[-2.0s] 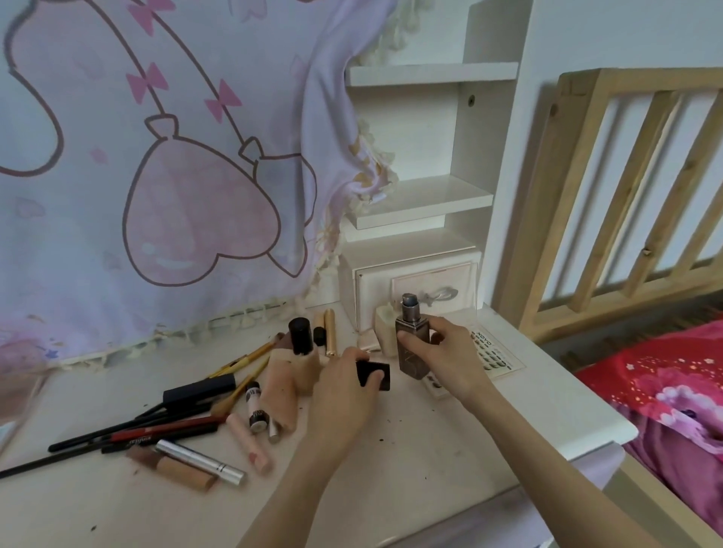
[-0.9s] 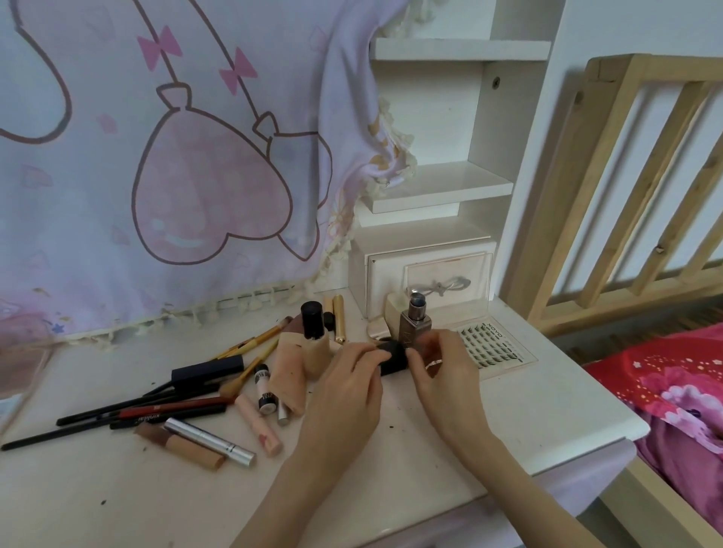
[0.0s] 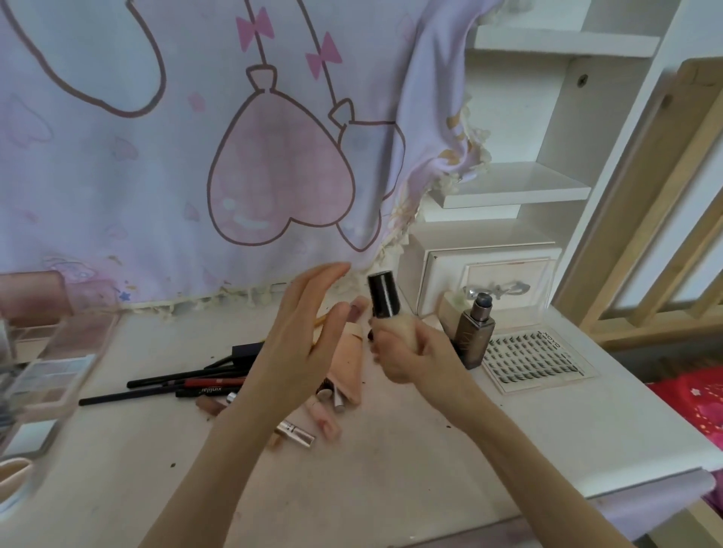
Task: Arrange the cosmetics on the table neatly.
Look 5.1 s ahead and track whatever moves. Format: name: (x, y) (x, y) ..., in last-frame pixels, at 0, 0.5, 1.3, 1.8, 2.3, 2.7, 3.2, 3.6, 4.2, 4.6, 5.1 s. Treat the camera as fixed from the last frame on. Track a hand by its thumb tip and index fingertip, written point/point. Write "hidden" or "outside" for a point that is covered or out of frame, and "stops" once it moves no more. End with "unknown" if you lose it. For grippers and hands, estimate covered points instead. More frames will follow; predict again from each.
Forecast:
beige foundation bottle with round black cap: (391, 324) (409, 371) (443, 383) (450, 401) (456, 398) (473, 384) (483, 381) (489, 372) (485, 363) (486, 361) (503, 366)
left hand: (348, 302)/(357, 269) (389, 291)/(370, 345) (429, 326)/(424, 345) (443, 367)/(441, 354) (443, 380)/(467, 352) (489, 353)/(492, 335) (499, 319)/(496, 315) (507, 323)/(512, 311) (510, 326)/(515, 311) (515, 327)/(520, 311) (453, 350)/(468, 320)
right hand: (371, 333)/(371, 332) (376, 423)/(399, 412) (422, 417)/(414, 413) (430, 435)/(420, 426) (437, 426)/(422, 411) (454, 410)/(450, 386) (467, 399)/(468, 380) (472, 389)/(486, 382) (477, 377)/(488, 359) (484, 380)/(490, 355) (498, 397)/(501, 369)

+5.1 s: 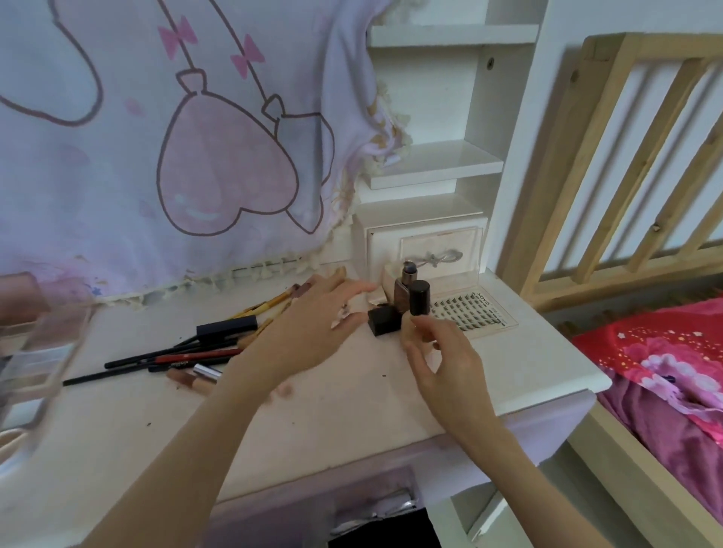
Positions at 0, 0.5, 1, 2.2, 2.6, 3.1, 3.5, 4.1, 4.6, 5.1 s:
peach squeeze tube: hidden (293, 321) (304, 313) (320, 364) (348, 366) (423, 373) (450, 371) (445, 369) (438, 367) (449, 360)
peach tube cap: hidden hidden hidden (268, 362) (292, 362) (351, 372) (375, 365) (395, 370) stops
left hand: (365, 309)/(379, 283) (217, 366)/(216, 332) (217, 371)/(223, 340) (275, 369)/(270, 335) (300, 387)/(291, 344) (362, 383)/(347, 356) (387, 372)/(370, 346) (406, 381)/(384, 351) (369, 383)/(362, 342) (216, 387)/(211, 348)
right hand: (406, 344)/(410, 322) (267, 334)/(296, 309) (303, 319)/(310, 318) (323, 345)/(325, 377) (349, 346)/(347, 380) (417, 356)/(417, 377) (451, 350)/(461, 345) (457, 352)/(463, 349) (422, 351)/(423, 338) (264, 335)/(281, 329)

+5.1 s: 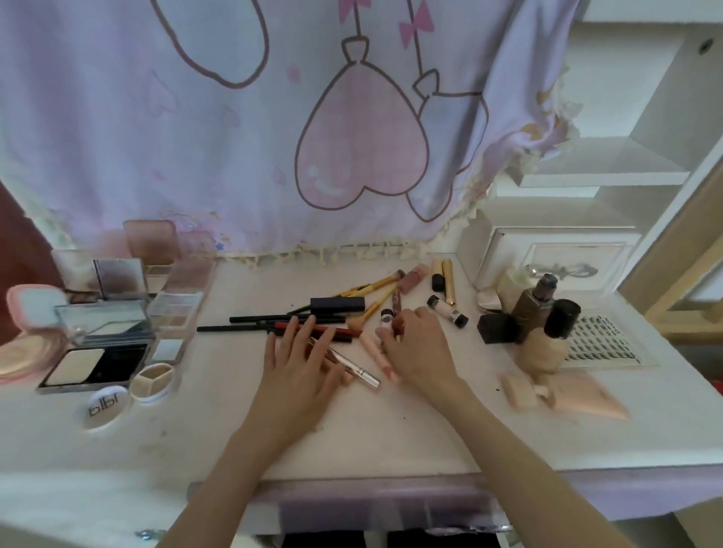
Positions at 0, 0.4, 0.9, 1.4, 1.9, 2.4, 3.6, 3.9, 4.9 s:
small pale lip tint with black ends: (386, 324) (382, 314) (349, 338) (343, 343) (345, 345) (341, 341) (340, 347) (343, 342) (272, 256)
left hand: (339, 362)/(331, 322) (332, 361)/(331, 318) (347, 350)/(353, 322) (316, 324)/(323, 353) (335, 347)/(331, 333) (339, 359)/(327, 332) (322, 324)/(334, 311) (318, 322)/(339, 303) (269, 357)/(260, 328)
right hand: (381, 319)/(393, 316) (380, 310)/(395, 302) (356, 321)/(359, 339) (351, 336)/(347, 339) (354, 342)/(349, 340) (352, 340)/(347, 335) (352, 364)/(342, 347) (352, 367)/(344, 350) (270, 270)/(272, 267)

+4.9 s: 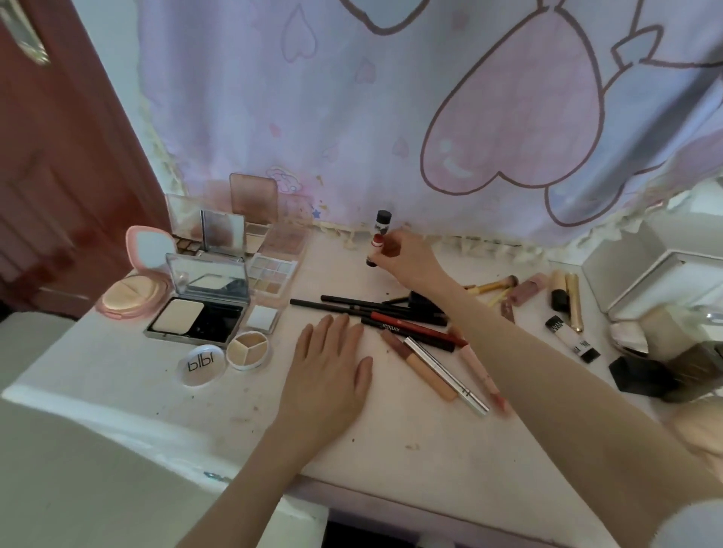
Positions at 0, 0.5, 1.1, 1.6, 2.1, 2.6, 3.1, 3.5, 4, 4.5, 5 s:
small pale lip tint with black ends: (378, 238) (363, 233) stops
slim tan lip gloss with brown cap: (419, 365) (419, 365) (419, 365) (395, 352) (395, 376) (385, 369) (406, 376) (403, 378) (414, 383) (411, 375) (403, 367)
left hand: (366, 353)/(357, 316) (365, 350)/(356, 308) (363, 349)/(357, 313) (370, 368)/(377, 323) (374, 362)/(366, 382) (378, 366)/(374, 370) (382, 376)/(384, 372) (392, 383)/(388, 376) (393, 381)/(387, 380) (379, 372)/(381, 365) (360, 343)/(379, 360)
right hand: (372, 253)/(373, 250) (357, 243)/(362, 247) (390, 324)/(392, 322) (386, 350)/(395, 348) (381, 378)/(386, 378) (380, 371)/(378, 367) (391, 382)/(402, 382) (401, 372)/(401, 379) (398, 390)/(414, 395) (414, 382)/(412, 391) (414, 373)/(408, 376)

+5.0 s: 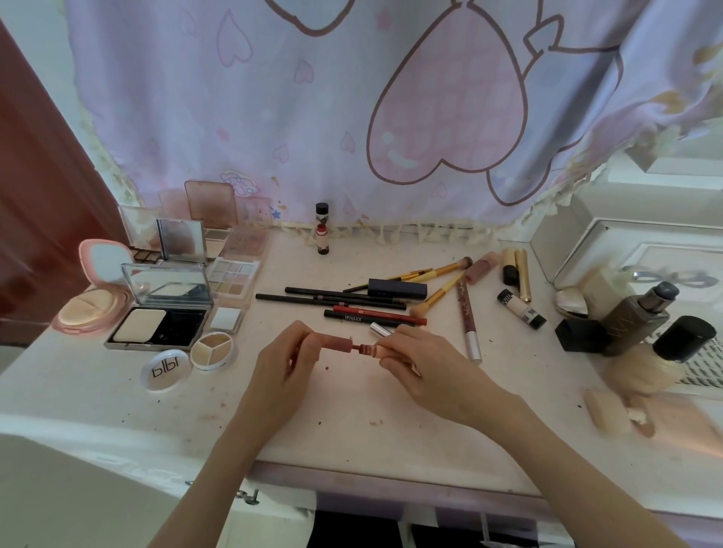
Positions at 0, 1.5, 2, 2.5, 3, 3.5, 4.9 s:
slim tan lip gloss with brown cap: (364, 349) (352, 218) (343, 217) (337, 217) stops
dusty pink lip gloss with frosted cap: (481, 267) (481, 267) (481, 267) (481, 267) (481, 267) hidden (376, 324)
left hand: (318, 329)/(339, 344) (318, 335)/(303, 296) (319, 334)/(302, 296) (318, 335)/(304, 296) (319, 335)/(302, 297) (321, 337)/(305, 299) (350, 275)/(355, 317)
right hand: (374, 353)/(370, 358) (348, 233)/(345, 246) (342, 242)/(341, 243) (335, 245)/(336, 247) (388, 239)/(387, 235) (470, 258)/(488, 256) (375, 324)/(373, 323)

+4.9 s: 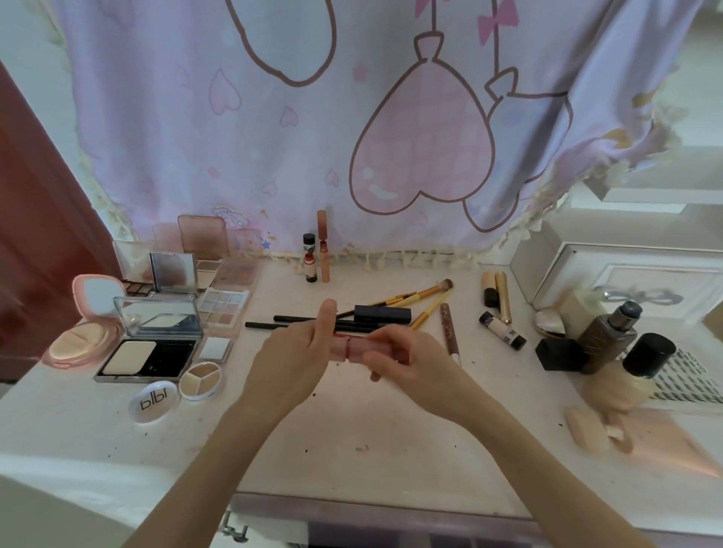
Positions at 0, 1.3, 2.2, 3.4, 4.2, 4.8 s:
dusty pink lip gloss with frosted cap: (360, 349) (375, 351) (374, 347) (367, 344) (366, 248) (344, 259)
left hand: (332, 303)/(339, 343) (361, 343)/(355, 348) (350, 317)/(329, 347) (343, 325)/(342, 334) (295, 381)/(284, 358) (296, 369)/(284, 330)
right hand: (357, 349)/(356, 348) (377, 357)/(379, 348) (377, 357)/(378, 338) (381, 350)/(379, 348) (353, 267)/(363, 260) (336, 276)/(344, 266)

